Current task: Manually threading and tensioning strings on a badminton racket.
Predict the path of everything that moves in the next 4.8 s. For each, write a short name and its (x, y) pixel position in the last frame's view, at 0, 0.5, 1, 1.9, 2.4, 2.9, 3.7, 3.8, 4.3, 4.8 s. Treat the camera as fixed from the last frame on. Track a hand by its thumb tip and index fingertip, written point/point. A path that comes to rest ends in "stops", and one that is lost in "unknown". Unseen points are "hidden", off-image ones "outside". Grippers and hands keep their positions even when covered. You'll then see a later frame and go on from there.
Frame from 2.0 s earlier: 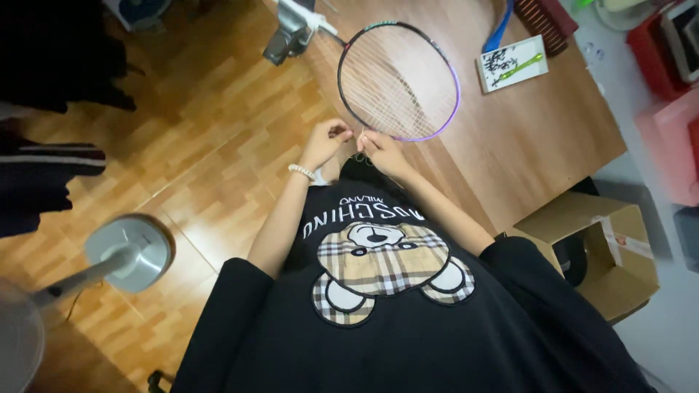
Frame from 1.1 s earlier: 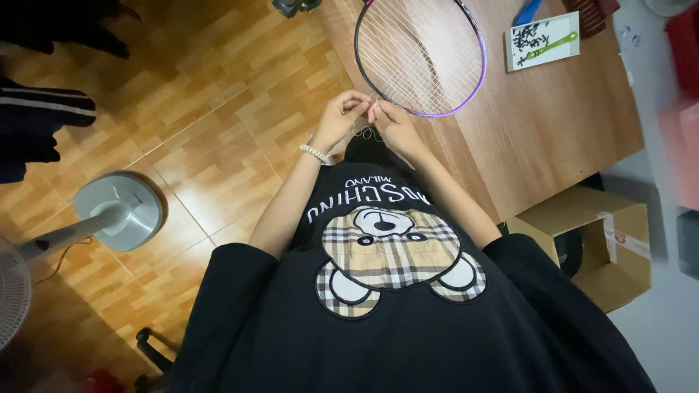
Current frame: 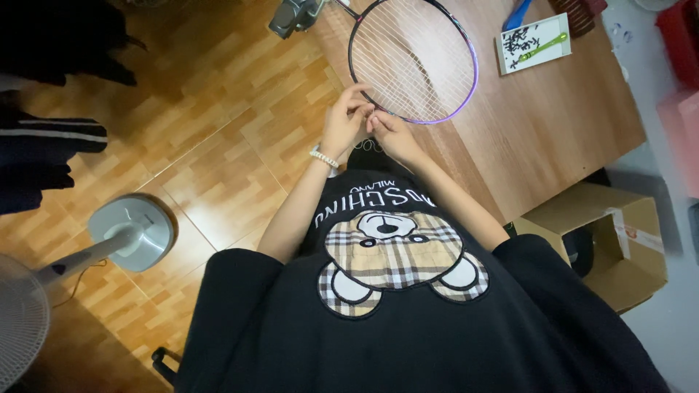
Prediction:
thin white racket string: (368, 133) (366, 128) (364, 124) (359, 128) stops
left hand: (366, 104)/(365, 87) (370, 100)/(373, 95) (354, 87)/(358, 79) (420, 5)/(419, 1) (417, 10)/(415, 9) (418, 7)/(418, 2) (420, 9)/(418, 5) (419, 10)/(417, 6) (420, 8)/(418, 7) (424, 5)/(419, 4)
right hand: (371, 119)/(370, 132) (368, 117)/(366, 129) (367, 120)/(368, 130) (360, 124)/(361, 136) (358, 123)/(356, 135) (358, 126)/(357, 137) (358, 126)/(358, 135) stops

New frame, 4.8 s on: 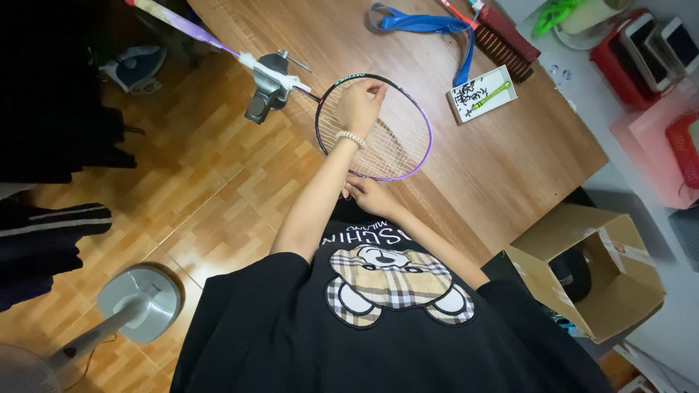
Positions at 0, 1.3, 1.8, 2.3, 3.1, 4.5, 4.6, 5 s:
thin white racket string: (345, 190) (382, 82) (440, 75) (387, 73) (424, 56) (397, 64) (384, 53) (490, 45)
left hand: (385, 86)/(381, 85) (376, 77)/(378, 79) (402, 84)/(405, 76) (387, 68)/(394, 69) (391, 61)/(390, 60) (372, 17)/(377, 24) outside (415, 97)/(412, 92)
right hand: (345, 186)/(344, 192) (385, 86)/(381, 88) (531, 17)/(507, 35) (390, 76)/(388, 88) (481, 39)/(471, 44) (415, 96)/(412, 106) (401, 88)/(395, 102) outside

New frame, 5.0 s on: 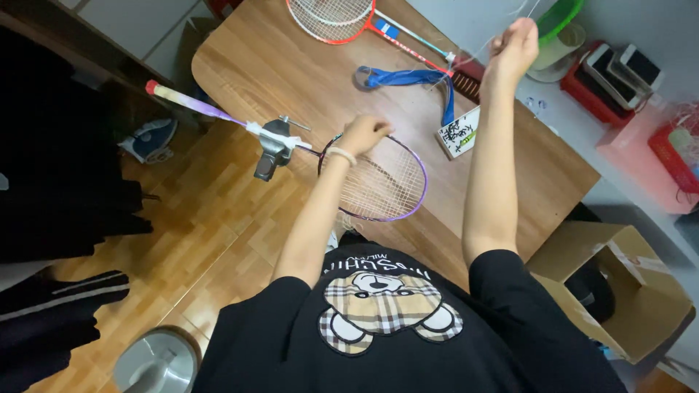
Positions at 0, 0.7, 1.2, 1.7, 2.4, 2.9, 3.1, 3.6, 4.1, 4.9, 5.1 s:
thin white racket string: (448, 79) (415, 83) (378, 112) (367, 102) (350, 203) (342, 205) (344, 201) (343, 203) (339, 202) (325, 200) (338, 201)
left hand: (391, 130)/(388, 126) (381, 112)/(377, 102) (375, 111)/(373, 112) (357, 202)/(326, 181) (349, 210)/(348, 201) (332, 215)/(339, 206) (342, 210)/(340, 199) (337, 206)/(342, 201) (335, 204)/(335, 208) (314, 205)/(310, 208) (336, 209)/(331, 205)
right hand: (531, 20)/(515, 30) (435, 40)/(429, 50) (377, 113)/(376, 125) (376, 103)/(376, 116) (377, 100)/(377, 113) (378, 97)/(378, 109) (376, 97)/(378, 109) (373, 97)/(374, 108) (372, 100)/(374, 109) (379, 95)/(380, 107) (377, 95)/(376, 104)

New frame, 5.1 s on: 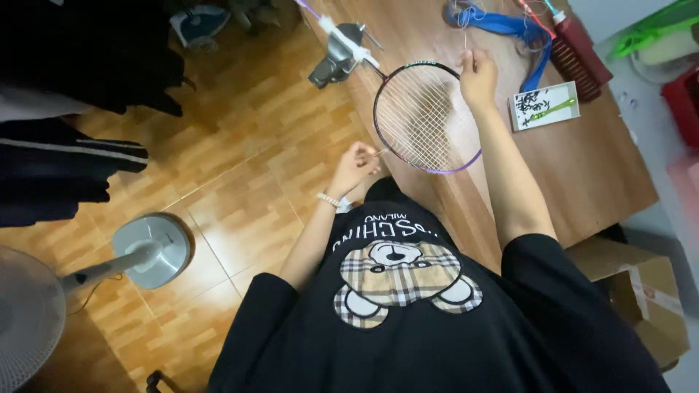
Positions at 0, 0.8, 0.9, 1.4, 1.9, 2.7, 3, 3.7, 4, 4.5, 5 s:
thin white racket string: (381, 153) (388, 169) (390, 172) (368, 144) (335, 148) (434, 64) (507, 41) (478, 73) (466, 62) (449, 74) (447, 80)
left hand: (377, 161)/(373, 154) (387, 166)/(397, 164) (386, 166)/(396, 168) (344, 138)/(349, 144) (294, 115)/(301, 129) (399, 72)/(407, 70) (453, 74)/(452, 77) (460, 90)/(454, 87) (449, 73)/(440, 72) (445, 76)/(441, 81) (448, 77)/(443, 81)
right hand: (468, 50)/(462, 62) (397, 161)/(385, 163) (398, 162)/(388, 165) (400, 166)/(400, 172) (420, 172)/(414, 179) (460, 48)/(454, 49) outside (495, 30)/(487, 39) (480, 49)/(481, 45) (453, 71)/(456, 72) (451, 77)/(451, 78)

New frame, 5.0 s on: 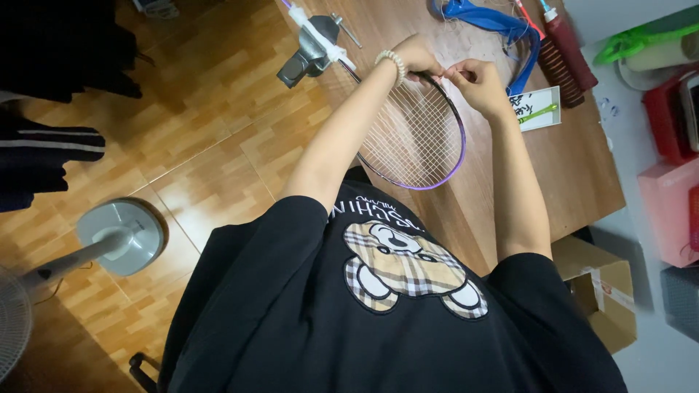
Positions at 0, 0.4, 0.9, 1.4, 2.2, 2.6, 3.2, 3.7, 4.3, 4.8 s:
thin white racket string: (443, 75) (444, 74) (440, 76) (440, 74) (441, 72) (441, 69) (361, 131) (354, 150) (355, 150) (361, 148)
left hand: (444, 71)/(439, 76) (441, 73)/(435, 77) (441, 72)/(435, 76) (440, 73)/(433, 77) (437, 81)/(430, 78) (433, 80)/(426, 79) (349, 132)/(351, 132) (351, 153)/(352, 156) (340, 163)/(352, 147) (349, 163)/(359, 150)
right hand: (448, 73)/(448, 73) (448, 71)/(450, 72) (445, 73)/(448, 74) (445, 72)/(446, 73) (445, 71)/(446, 73) (444, 71)/(447, 63) (373, 133)/(375, 129) (360, 149)/(360, 145) (363, 150)/(364, 144) (365, 149)/(367, 143)

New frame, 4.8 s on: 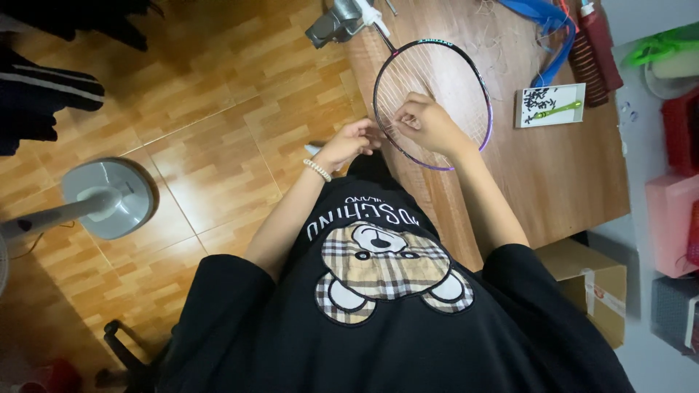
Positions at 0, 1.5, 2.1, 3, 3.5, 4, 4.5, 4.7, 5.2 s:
thin white racket string: (388, 127) (387, 127) (387, 124) (368, 111) (300, 124) (355, 144) (329, 123) (300, 139) (365, 126)
left hand: (369, 142)/(382, 130) (381, 133)/(381, 138) (377, 131)/(378, 135) (360, 108)/(355, 108) (198, 104)/(191, 109) (370, 122)/(378, 130) (301, 136)/(303, 131) (252, 132)/(248, 132) (362, 115)/(365, 109)
right hand: (396, 127)/(398, 120) (394, 125)/(392, 120) (393, 124)/(394, 121) (385, 127)/(380, 113) (375, 138)/(371, 126) (365, 156)/(359, 153) (364, 140)/(356, 132) (360, 140)/(353, 147) (370, 129)/(363, 140)

